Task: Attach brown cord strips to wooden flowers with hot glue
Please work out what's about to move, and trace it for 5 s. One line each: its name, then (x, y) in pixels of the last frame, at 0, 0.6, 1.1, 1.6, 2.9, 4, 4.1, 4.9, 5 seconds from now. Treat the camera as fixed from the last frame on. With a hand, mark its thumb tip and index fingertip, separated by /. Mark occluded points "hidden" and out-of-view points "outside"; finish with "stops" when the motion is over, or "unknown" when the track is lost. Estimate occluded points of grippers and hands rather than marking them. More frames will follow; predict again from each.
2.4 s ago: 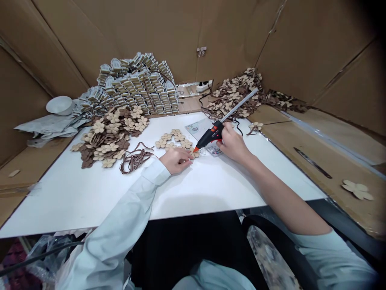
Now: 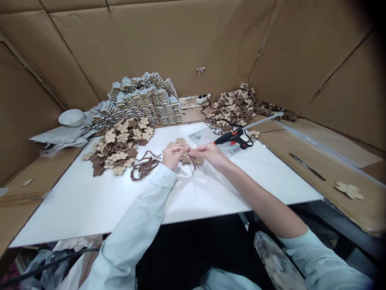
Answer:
light wooden flower: (198, 161) (198, 160) (198, 160) (187, 156) (202, 152) stops
brown cord strip: (193, 160) (216, 152) (216, 155) (211, 160) (209, 165) (206, 164) stops
left hand: (190, 147)/(190, 150) (200, 154)/(199, 153) (199, 157)/(199, 156) (193, 142)/(190, 145) (205, 152)/(202, 149) (205, 151)/(199, 147) stops
right hand: (189, 154)/(188, 156) (211, 146)/(212, 149) (212, 149)/(212, 151) (207, 155)/(207, 157) (205, 158)/(205, 162) (204, 160)/(205, 163) (204, 160)/(205, 163) (205, 156)/(205, 158) (205, 155)/(206, 157)

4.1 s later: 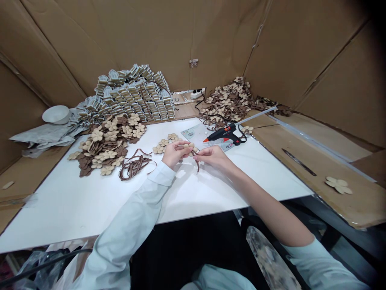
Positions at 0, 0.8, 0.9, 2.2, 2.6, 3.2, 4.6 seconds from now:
light wooden flower: (193, 149) (193, 149) (193, 149) (194, 154) (194, 153) (190, 158) (192, 155)
left hand: (195, 148)/(190, 144) (195, 148)/(189, 144) (196, 149)/(189, 145) (200, 157)/(195, 150) (199, 157)/(194, 150) (196, 161)/(197, 153) (197, 159)/(194, 149)
right hand: (194, 158)/(196, 161) (196, 154)/(197, 156) (196, 153)/(197, 155) stops

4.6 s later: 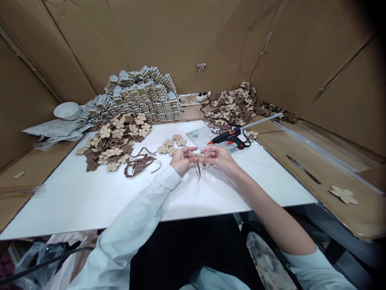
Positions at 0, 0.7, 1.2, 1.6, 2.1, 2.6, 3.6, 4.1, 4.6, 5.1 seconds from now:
light wooden flower: (197, 155) (216, 91) hidden hidden hidden hidden hidden hidden hidden hidden
brown cord strip: (198, 168) (215, 104) hidden hidden hidden hidden hidden hidden hidden hidden
light wooden flower: hidden (180, 157) (181, 157) (180, 158) (192, 169) stops
brown cord strip: hidden hidden hidden hidden (152, 137) (184, 155) (183, 162) (182, 156) (188, 163) (181, 159)
left hand: (201, 160)/(198, 150) (174, 148)/(174, 149) (170, 152)/(173, 151) (146, 149)/(149, 143) (149, 137)/(152, 133) (185, 150)/(189, 147) (185, 148)/(182, 148) (183, 149)/(178, 144) (187, 151)/(183, 147) (182, 146)/(179, 146)
right hand: (200, 160)/(202, 154) (215, 96)/(218, 93) (188, 153)/(182, 153) (187, 155)/(182, 155) (194, 155)/(187, 160) (187, 151)/(187, 157) (185, 154)/(186, 155) (182, 160)/(183, 157) (184, 157)/(186, 161) (183, 169)/(190, 172)

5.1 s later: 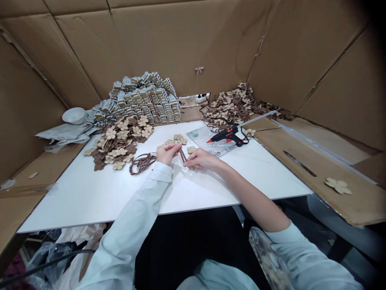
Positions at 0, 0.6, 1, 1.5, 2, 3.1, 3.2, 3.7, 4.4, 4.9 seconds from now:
black hot glue gun: (226, 135) (226, 135) (225, 134) (224, 134) (213, 131) (210, 141) (210, 141) (209, 142) (209, 142) (214, 138)
light wooden flower: (193, 166) (193, 166) (193, 163) (194, 163) (191, 157) stops
brown cord strip: (182, 156) (180, 161) (182, 175) (178, 175) (183, 180) stops
left hand: (183, 144)/(180, 145) (185, 149)/(181, 145) (193, 167)/(193, 162) (195, 172)/(193, 171) (191, 175)/(190, 174) stops
right hand: (184, 165)/(191, 168) (208, 142)/(208, 147) (228, 141)/(237, 131) (225, 140)/(231, 132) (216, 137)/(219, 133) (214, 146)/(216, 142) (214, 146)/(216, 143) (214, 147)/(215, 144) (214, 147)/(216, 143) (218, 142)/(221, 135)

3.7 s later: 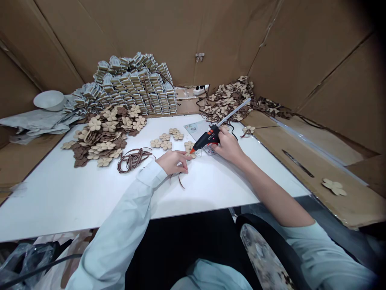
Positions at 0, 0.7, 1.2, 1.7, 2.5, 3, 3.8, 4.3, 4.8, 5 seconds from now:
black hot glue gun: (207, 138) (208, 138) (213, 134) (223, 130) (227, 129) stops
brown cord strip: (179, 179) (179, 179) (179, 179) (182, 164) (176, 151) (173, 150) (199, 152) (201, 149) (200, 153) (199, 155)
left hand: (187, 172)/(187, 172) (188, 172)/(187, 172) (188, 172)/(187, 171) (189, 157)/(188, 156) (178, 141)/(173, 138) (174, 139)/(169, 136) (183, 145)/(183, 145) (193, 149)/(188, 150) (190, 153)/(189, 151) (188, 150)/(186, 148)
right hand: (213, 144)/(214, 140) (213, 144)/(214, 139) (218, 138)/(221, 131) (222, 136)/(228, 134) (175, 152)/(175, 141) (176, 148)/(175, 146) (197, 146)/(198, 149) (201, 142)/(201, 146) (198, 146)/(198, 148) (197, 148)/(197, 150)

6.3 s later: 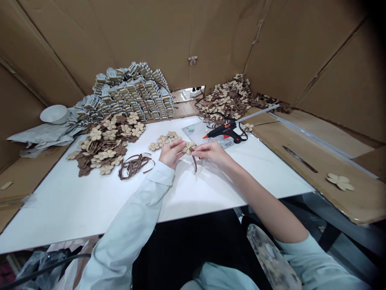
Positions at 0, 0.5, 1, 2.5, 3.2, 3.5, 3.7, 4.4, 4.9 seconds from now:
left hand: (188, 143)/(185, 142) (190, 143)/(188, 145) (195, 148)/(190, 144) stops

